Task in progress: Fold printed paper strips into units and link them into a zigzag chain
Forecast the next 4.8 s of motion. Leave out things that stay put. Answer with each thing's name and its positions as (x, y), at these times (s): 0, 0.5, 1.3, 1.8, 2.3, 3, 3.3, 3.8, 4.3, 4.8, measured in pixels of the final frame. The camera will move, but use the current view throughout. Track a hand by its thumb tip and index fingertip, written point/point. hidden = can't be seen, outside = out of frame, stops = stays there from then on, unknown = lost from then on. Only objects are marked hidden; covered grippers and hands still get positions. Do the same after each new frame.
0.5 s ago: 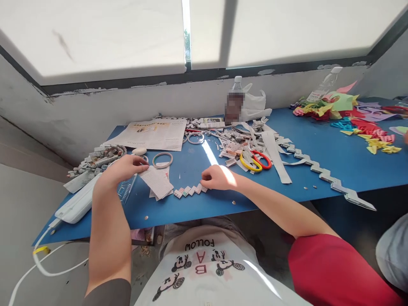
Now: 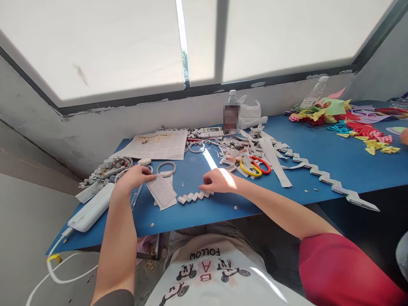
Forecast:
printed paper strip: (161, 190) (161, 190) (160, 157) (193, 173) (196, 182) stops
left hand: (158, 177)/(152, 180) (161, 181)/(158, 176) (143, 150)/(145, 151) (185, 164)/(184, 166) (189, 180)/(190, 181) (192, 179)/(190, 182) (192, 180)/(192, 179) (185, 184)/(192, 184) (193, 182)/(192, 182) (186, 188)/(188, 192)
right hand: (201, 188)/(209, 189) (187, 182)/(193, 180) (169, 172)/(166, 159) (195, 170)/(195, 169) (203, 178)/(201, 179) (202, 178)/(202, 177) (204, 178)/(203, 177) (206, 182)/(206, 183) (206, 182)/(203, 180) (210, 183)/(208, 185)

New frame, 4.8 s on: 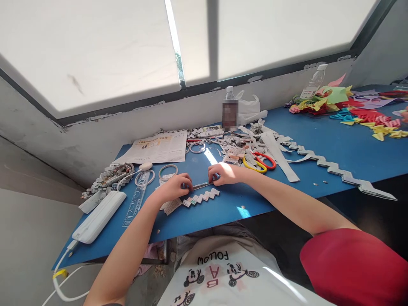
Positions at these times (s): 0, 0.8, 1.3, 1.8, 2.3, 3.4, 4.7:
printed paper strip: (200, 185) (202, 180) (201, 179) (201, 174) (201, 173) (201, 183) (200, 180)
left hand: (189, 190)/(192, 195) (200, 181)/(201, 183) (200, 180)/(200, 186) (199, 180)/(196, 186) (201, 177)/(203, 177) (206, 185)/(205, 191) (205, 179)/(207, 185)
right hand: (214, 184)/(212, 185) (205, 181)/(205, 180) (202, 181)/(205, 185) (208, 171)/(210, 175) (206, 174)/(206, 173) (204, 183)/(203, 182) (203, 177)/(202, 173)

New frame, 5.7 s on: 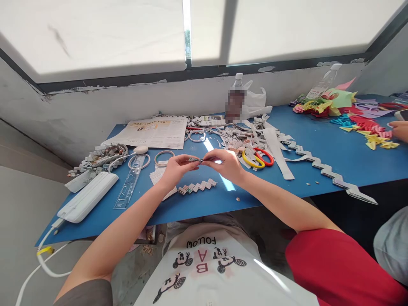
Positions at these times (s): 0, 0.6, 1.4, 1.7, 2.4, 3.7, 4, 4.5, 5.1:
printed paper strip: (200, 162) (201, 161) (201, 162) (203, 162) (202, 163) (204, 170) (204, 169) (203, 166) (202, 165)
left hand: (202, 163)/(200, 161) (203, 165)/(201, 164) (202, 162)/(201, 162) (203, 165)/(205, 162) (204, 164)/(208, 162) (207, 168)/(209, 174) (207, 167)/(208, 175) (205, 162)/(205, 173) (205, 166)/(204, 173)
right hand: (203, 162)/(204, 163) (203, 162)/(202, 162) (202, 163)/(205, 165) (204, 162)/(208, 165) (199, 171)/(204, 168) (203, 174)/(204, 172) (202, 169)/(203, 171) (203, 170)/(201, 166) (203, 171)/(200, 167)

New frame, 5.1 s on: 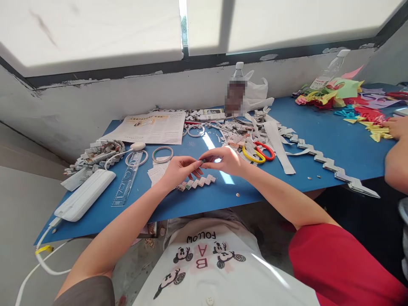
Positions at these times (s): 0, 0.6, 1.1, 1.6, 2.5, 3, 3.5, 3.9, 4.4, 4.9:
short zigzag paper chain: (196, 183) (198, 176) (191, 177) (190, 178) (189, 177) (191, 174) (192, 177) (193, 177) (193, 177) (187, 173)
printed paper strip: (200, 162) (210, 153) (203, 161) (203, 162) (202, 160) (201, 156) (200, 160) (203, 159) (203, 159) (200, 154)
left hand: (203, 163)/(202, 169) (208, 174)/(207, 171) (202, 164)/(199, 158) (204, 168)/(200, 164) (204, 166)/(200, 162) (201, 163)/(198, 158) (198, 164)/(201, 161) (200, 164)/(206, 158) (201, 165)/(205, 159) (198, 158)/(199, 152)
right hand: (201, 168)/(198, 163) (209, 152)/(206, 150) (203, 163)/(204, 165) (203, 166)/(205, 165) (203, 162)/(204, 163) (200, 161)/(200, 159) (199, 162)/(199, 162) (202, 160)/(202, 162) (202, 162)/(204, 163) (201, 158)/(201, 156)

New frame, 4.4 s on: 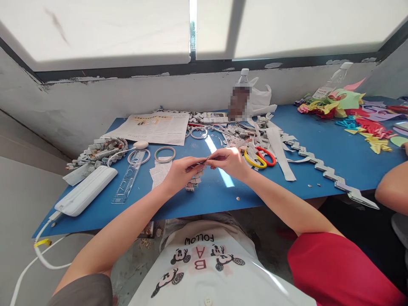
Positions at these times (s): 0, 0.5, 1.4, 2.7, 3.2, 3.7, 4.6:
short zigzag paper chain: (195, 178) (190, 173) (195, 176) (202, 167) (206, 170) (209, 182) (199, 186)
left hand: (204, 166)/(207, 161) (201, 159)/(202, 154) (202, 160)/(203, 155) (199, 166)/(206, 164) (204, 165)/(200, 165) stops
right hand: (204, 164)/(206, 165) (204, 159)/(203, 158) (204, 159)/(202, 158) (210, 163)/(207, 162) (207, 167)/(202, 166) (205, 164)/(202, 166) (205, 174)/(206, 165)

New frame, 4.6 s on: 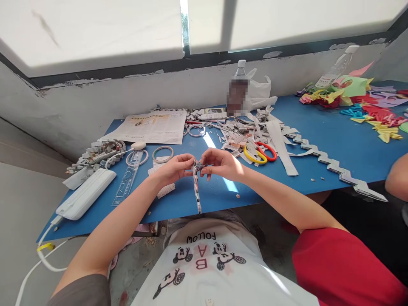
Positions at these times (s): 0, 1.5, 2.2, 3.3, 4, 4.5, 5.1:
short zigzag paper chain: (196, 186) (203, 182) (204, 181) (206, 176) (203, 169) (202, 167) (198, 179)
printed paper strip: (198, 165) (199, 163) (201, 161) (201, 158) (204, 157) (204, 161) (195, 160)
left hand: (197, 161)/(194, 164) (197, 161)/(192, 162) (202, 161)/(197, 162) (202, 163)/(201, 154) (198, 163)/(202, 156) (196, 171)/(207, 169) (194, 154)/(191, 158)
right hand: (201, 174)/(202, 165) (199, 165)/(201, 164) (202, 163)/(202, 165) (200, 159)/(202, 161) (204, 157)/(203, 156) (208, 162)/(204, 163) (200, 161)/(200, 162)

